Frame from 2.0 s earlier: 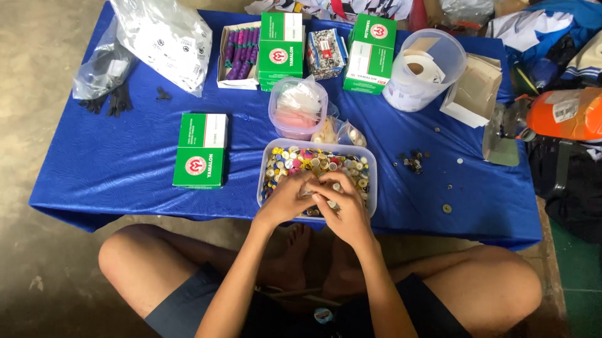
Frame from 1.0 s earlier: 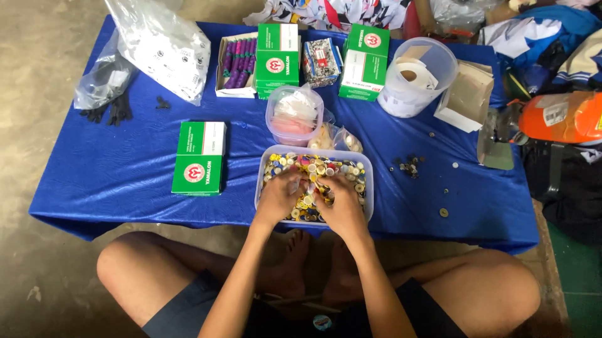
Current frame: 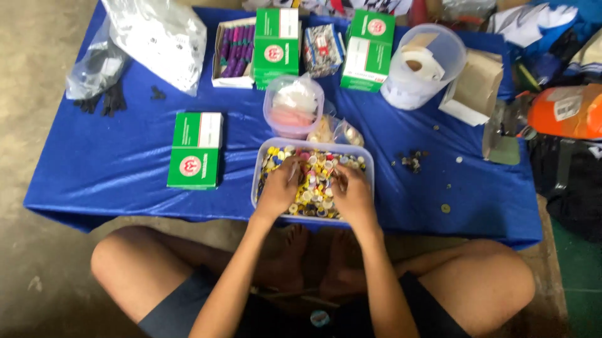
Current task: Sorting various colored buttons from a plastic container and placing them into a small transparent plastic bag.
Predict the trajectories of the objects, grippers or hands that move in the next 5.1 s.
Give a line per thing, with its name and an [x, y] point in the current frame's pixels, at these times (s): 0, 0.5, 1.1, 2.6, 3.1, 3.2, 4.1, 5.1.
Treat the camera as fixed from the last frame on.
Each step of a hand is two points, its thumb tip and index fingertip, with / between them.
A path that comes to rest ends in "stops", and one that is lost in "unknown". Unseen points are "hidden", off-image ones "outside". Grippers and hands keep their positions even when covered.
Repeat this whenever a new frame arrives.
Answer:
small clear plastic bag of pale buttons: [293, 173] [295, 177] [303, 192] [298, 182] [288, 176] [279, 172] [289, 175] [303, 185]
left hand: [295, 168]/[305, 159] [296, 170]/[303, 173] [324, 192]/[309, 195] [312, 180]/[312, 167] [303, 169]/[305, 163] [287, 160]/[288, 158] [293, 165]/[305, 167] [318, 184]/[317, 174]
right hand: [331, 180]/[335, 167] [337, 169]/[338, 162] [312, 192]/[307, 191] [330, 186]/[334, 181] [328, 179]/[324, 169] [324, 185]/[328, 169] [322, 189]/[325, 173] [329, 184]/[329, 176]

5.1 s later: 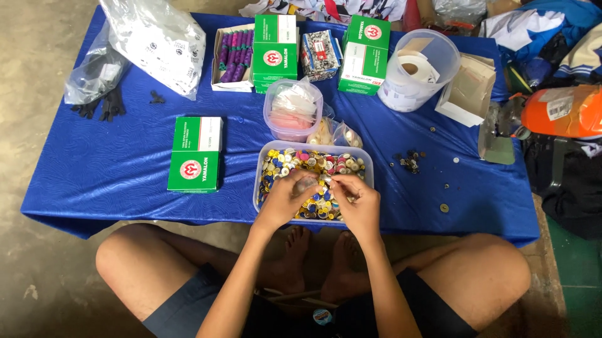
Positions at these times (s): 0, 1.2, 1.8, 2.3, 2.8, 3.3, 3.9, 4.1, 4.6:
small clear plastic bag of pale buttons: [305, 186] [286, 175] [299, 184] [303, 184] [304, 188] [303, 189] [308, 196] [307, 193] [293, 177]
left hand: [320, 185]/[318, 175] [295, 164]/[295, 170] [310, 187]/[314, 178] [313, 189]/[315, 173] [312, 189]/[316, 183] [319, 187]/[325, 183] [328, 204]/[311, 201] [323, 201]/[315, 198] [303, 170]/[307, 179]
right hand: [331, 185]/[330, 177] [316, 196]/[321, 179] [330, 190]/[330, 186] [333, 185]/[332, 180] [332, 190]/[323, 184] [328, 187]/[322, 180] [318, 196]/[309, 193] [316, 197]/[300, 196] [343, 168]/[344, 157]

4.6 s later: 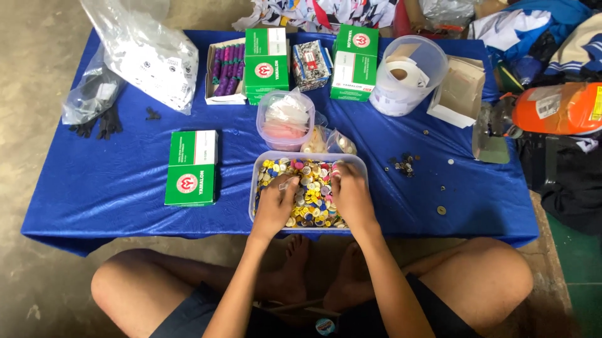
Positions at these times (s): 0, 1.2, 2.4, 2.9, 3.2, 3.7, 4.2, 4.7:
small clear plastic bag of pale buttons: [286, 186] [293, 193] [300, 200] [300, 199] [299, 201] [297, 196] [272, 180] [281, 171]
left hand: [295, 179]/[299, 187] [309, 189]/[312, 185] [315, 204]/[311, 196] [320, 207]/[311, 191] [316, 206]/[309, 198] [309, 200]/[307, 193] [279, 171]/[287, 176] [290, 180]/[279, 171]
right hand: [336, 175]/[336, 164] [323, 192]/[314, 181] [312, 196]/[305, 193] [314, 196]/[310, 194] [311, 198]/[305, 199] [311, 197]/[299, 180] [309, 196]/[311, 180] [309, 193]/[312, 180]

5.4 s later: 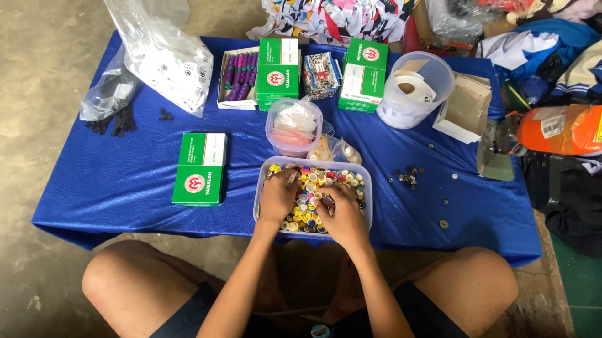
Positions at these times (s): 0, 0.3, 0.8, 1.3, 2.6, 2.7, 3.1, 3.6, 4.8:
small clear plastic bag of pale buttons: [293, 177] [292, 180] [301, 196] [299, 199] [307, 204] [306, 207] [308, 206] [307, 205] [343, 156]
left hand: [299, 180]/[300, 174] [302, 180]/[304, 176] [315, 197]/[315, 191] [318, 201]/[315, 192] [322, 220]/[313, 203] [324, 218]/[314, 203] [321, 219]/[316, 203] [317, 212]/[319, 195] [313, 190]/[306, 171]
right hand: [316, 201]/[319, 190] [319, 200]/[323, 187] [320, 198]/[319, 190] [324, 196]/[319, 190] [315, 206]/[307, 203] [313, 207]/[305, 203] [312, 213]/[303, 208] [310, 211]/[308, 207] [361, 157]/[356, 153]

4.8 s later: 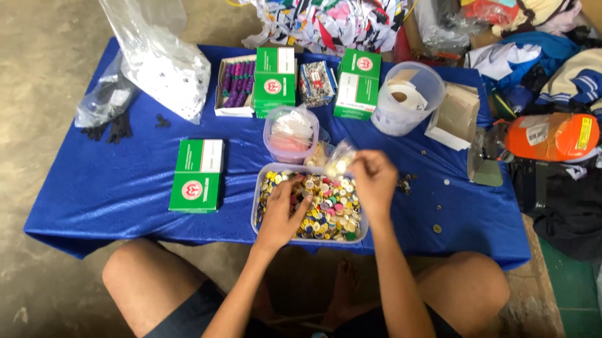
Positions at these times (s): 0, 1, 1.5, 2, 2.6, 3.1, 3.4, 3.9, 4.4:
small clear plastic bag of pale buttons: [340, 161] [333, 141] stops
small clear zip bag: hidden hidden [313, 193] [314, 201] [310, 219] [313, 222] [313, 225] [317, 206] [312, 203]
left hand: [310, 195]/[303, 177] [296, 124]/[302, 120] [307, 207]/[308, 212] [312, 216]/[301, 184] [310, 210]/[312, 209] [305, 212]/[317, 207] [309, 217]/[319, 213] [315, 213]/[314, 206] [294, 201]/[298, 202]
right hand: [357, 163]/[352, 159] [324, 209]/[321, 210] [332, 199]/[317, 202] [325, 212]/[327, 192] [318, 212]/[315, 210] [326, 211]/[322, 210] [314, 218]/[318, 220] [329, 213]/[332, 207] [332, 208]/[329, 196]

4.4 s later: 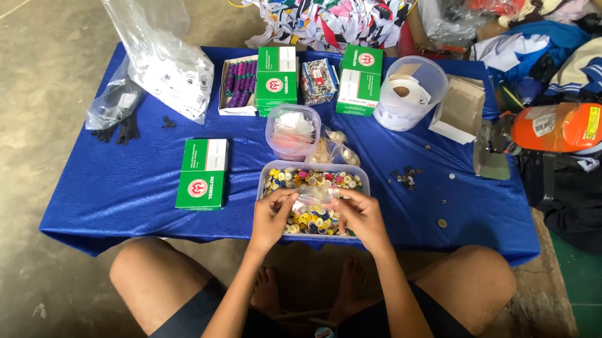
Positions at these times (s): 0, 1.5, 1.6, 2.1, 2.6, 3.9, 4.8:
small clear zip bag: [314, 197] [292, 183] [292, 185] [292, 183] [289, 173] [300, 189] [297, 189]
left hand: [296, 195]/[300, 196] [298, 182]/[297, 179] [300, 183]/[299, 181] [298, 181]/[299, 180] [291, 177]/[295, 175] [307, 194]/[307, 180] [308, 194]/[306, 182]
right hand: [334, 202]/[331, 191] [318, 192]/[314, 180] [310, 198]/[309, 186] [319, 195]/[315, 190] [306, 199]/[302, 199] [323, 197]/[318, 186] [329, 196]/[324, 188]

